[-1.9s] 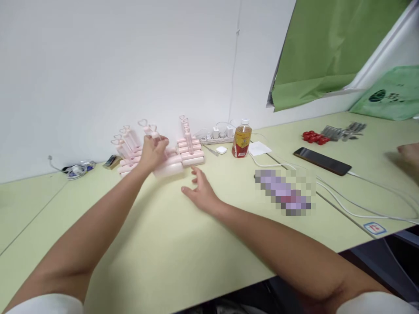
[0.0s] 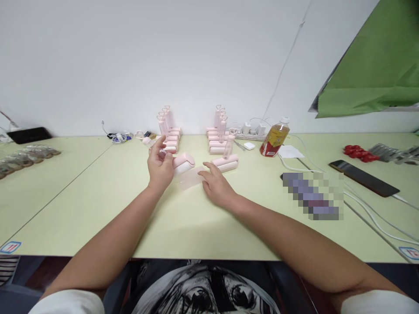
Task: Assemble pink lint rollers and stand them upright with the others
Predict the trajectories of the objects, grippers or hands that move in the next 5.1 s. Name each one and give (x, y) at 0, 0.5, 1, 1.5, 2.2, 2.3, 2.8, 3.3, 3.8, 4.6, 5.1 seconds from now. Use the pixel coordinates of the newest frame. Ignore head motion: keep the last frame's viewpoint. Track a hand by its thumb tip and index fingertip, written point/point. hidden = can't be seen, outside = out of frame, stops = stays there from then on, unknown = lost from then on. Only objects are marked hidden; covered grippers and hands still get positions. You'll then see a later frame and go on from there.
pink lint roller head frame: (183, 160) (187, 161) (185, 167) (182, 165) (205, 177) (203, 188) (206, 193) (203, 192) (203, 193) (197, 197) (197, 197)
clear handle with pink heart loop: (155, 144) (161, 145) (167, 150) (170, 151) (181, 189) (183, 195) (192, 215) (191, 218) (195, 220) (191, 225) (191, 225)
white adhesive roll: (185, 167) (188, 170) (186, 176) (184, 173) (213, 174) (207, 177) (206, 182) (202, 181) (202, 178) (204, 174) (204, 174)
translucent roller cover: (191, 179) (194, 173) (195, 164) stops
left hand: (173, 150)/(165, 136) (179, 153)/(170, 136) (179, 161)/(177, 145) (178, 156)/(179, 143) (198, 170)/(199, 160) (201, 172)/(201, 161) (203, 180)/(194, 174) (201, 182)/(189, 174) (201, 179)/(189, 175) (195, 178)/(190, 171) (196, 178)/(189, 168)
right hand: (206, 181)/(197, 175) (199, 188)/(198, 172) (202, 181)/(198, 175) (208, 177)/(201, 171) (207, 171)/(207, 167) (201, 177)/(198, 171) (202, 183)/(195, 178) (200, 184)/(190, 178) (201, 182)/(195, 176) (208, 176)/(205, 169) (208, 174)/(206, 169)

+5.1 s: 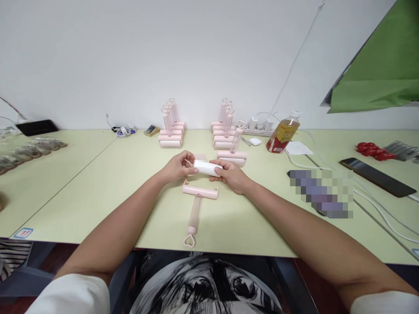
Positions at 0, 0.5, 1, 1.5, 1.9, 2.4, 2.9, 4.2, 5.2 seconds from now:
white adhesive roll: (208, 168) (204, 171) (204, 171) (204, 171) (203, 171) (203, 170) (202, 168) (217, 153) (216, 157)
round pink end cap: hidden hidden hidden hidden hidden (188, 164) (186, 161) hidden (186, 175)
round pink end cap: hidden hidden hidden hidden hidden hidden (217, 174) (218, 176) (203, 175)
left hand: (200, 172)/(193, 163) (196, 170)/(190, 164) (196, 168)/(188, 164) (195, 168)/(188, 164) (196, 168)/(187, 163) (195, 168)/(188, 161) (194, 164)/(186, 160) (218, 173)/(218, 172) (185, 175)/(181, 172)
right hand: (212, 169)/(209, 164) (216, 171)/(207, 166) (217, 170)/(208, 165) (216, 170)/(208, 166) (216, 170)/(212, 166) (216, 171)/(211, 166) (220, 174)/(211, 163) (214, 164)/(218, 164) (218, 166)/(216, 164)

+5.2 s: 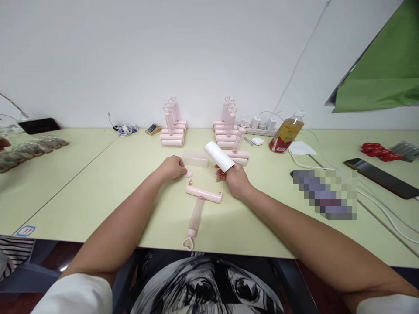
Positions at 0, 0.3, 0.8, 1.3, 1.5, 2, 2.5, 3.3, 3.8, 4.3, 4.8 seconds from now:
pink lint roller head frame: (204, 194) (204, 194) (204, 194) (200, 193) (200, 192) (198, 191) (198, 190) (201, 158) (194, 178) (193, 174) (197, 162)
clear handle with pink heart loop: (195, 221) (195, 221) (195, 221) (195, 220) (205, 220) (205, 217) (204, 216) (212, 177) (206, 175) (205, 173) (196, 190)
white adhesive roll: (219, 157) (219, 157) (209, 161) (175, 153) (174, 150) stops
left hand: (187, 174)/(183, 171) (190, 173)/(191, 170) (199, 152)/(194, 156) (174, 146)/(171, 144) (178, 148)/(175, 139) (201, 170)/(202, 171) (193, 161)/(198, 160) (201, 161)/(194, 164) (199, 180)/(201, 178) (196, 174)/(195, 172) (189, 161)/(194, 161)
right hand: (220, 165)/(218, 164) (221, 166)/(218, 165) (213, 170)/(210, 172) (201, 201)/(198, 193) (202, 194)/(196, 192) (202, 192)/(197, 191) (202, 191)/(198, 190) (207, 179)/(206, 175) (210, 184)/(204, 178) (211, 179)/(206, 175) (204, 192)/(200, 190)

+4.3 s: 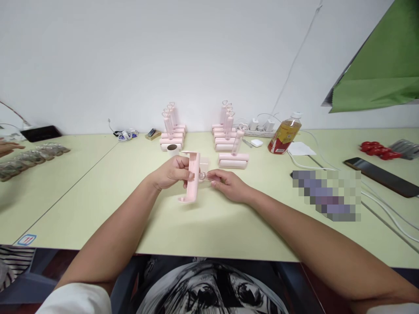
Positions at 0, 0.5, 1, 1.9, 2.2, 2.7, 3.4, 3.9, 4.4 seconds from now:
pink lint roller head frame: (192, 178) (196, 166) (199, 171) (198, 173) (199, 174) (200, 173) (196, 174) stops
clear handle with pink heart loop: (204, 176) (196, 193) (194, 199) (194, 199) (193, 198) (193, 197) (205, 175) (212, 176) (211, 177)
left hand: (195, 177)/(194, 176) (189, 164)/(194, 164) (192, 169)/(194, 170) (186, 182)/(185, 185) (188, 177)/(184, 185) (193, 172)/(190, 178) (198, 172)/(198, 172) (211, 176)/(208, 178) (214, 181)/(207, 177)
right hand: (211, 182)/(205, 178) (204, 195)/(200, 193) (203, 199)/(201, 200) (202, 199)/(199, 200) (201, 199)/(199, 201) (201, 198)/(199, 199) (211, 170)/(217, 181) (214, 168)/(216, 180) (215, 171)/(215, 188)

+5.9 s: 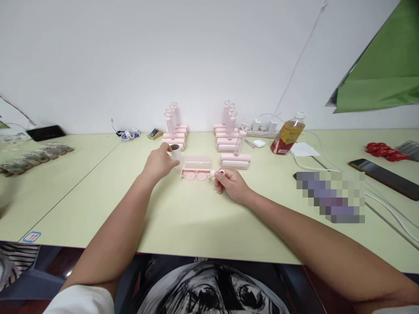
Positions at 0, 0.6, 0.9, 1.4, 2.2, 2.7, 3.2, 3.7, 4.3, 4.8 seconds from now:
clear handle with pink heart loop: (211, 174) (210, 175) (206, 176) (175, 154) stops
pink lint roller frame with heart handle: (236, 156) (236, 156) (236, 156) (236, 156) (236, 156) (232, 148) (208, 174) (191, 158) (203, 175) (193, 177)
translucent roller cover: (235, 165) (235, 165) (235, 165) (235, 165) (234, 164) (234, 160) (220, 181) (236, 151) (229, 163) (241, 161)
white adhesive roll: hidden hidden hidden hidden (234, 163) (233, 158) (216, 179) (202, 160) (212, 182) (198, 189)
left hand: (178, 162)/(171, 154) (179, 159)/(169, 147) (201, 169)/(198, 163) (176, 145)/(174, 147) (173, 148)/(164, 141) (196, 161)/(196, 152) (212, 170)/(208, 167) (192, 151)/(188, 155) (206, 168)/(202, 172) (200, 166)/(194, 169)
right hand: (215, 171)/(217, 184) (212, 174)/(218, 185) (212, 177)/(216, 190) (210, 181)/(211, 188) (242, 151)/(246, 146) (237, 156)/(242, 145) (226, 168)/(223, 154) (234, 153)/(235, 149) (233, 160)/(229, 154) (218, 183)/(211, 165)

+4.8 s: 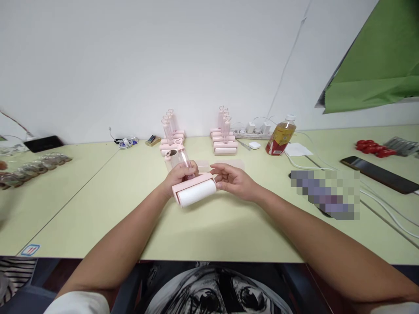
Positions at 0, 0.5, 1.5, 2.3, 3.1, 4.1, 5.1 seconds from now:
pink lint roller frame with heart handle: (192, 181) (194, 187) (203, 162) (204, 164) (203, 190) (206, 203) (214, 203)
white adhesive roll: (197, 193) (197, 200) (203, 172) (203, 176) (195, 181) (207, 184) (206, 178)
left hand: (198, 171)/(192, 173) (199, 175)/(196, 177) (200, 162)/(192, 156) (201, 166)/(192, 157) (207, 179)/(206, 171) (214, 194)/(216, 184) (212, 186)/(210, 174)
right hand: (216, 186)/(208, 168) (219, 199)/(203, 179) (218, 174)/(217, 165) (214, 178)/(216, 171) (218, 171)/(215, 173) (219, 191)/(218, 182) (222, 175)/(218, 170)

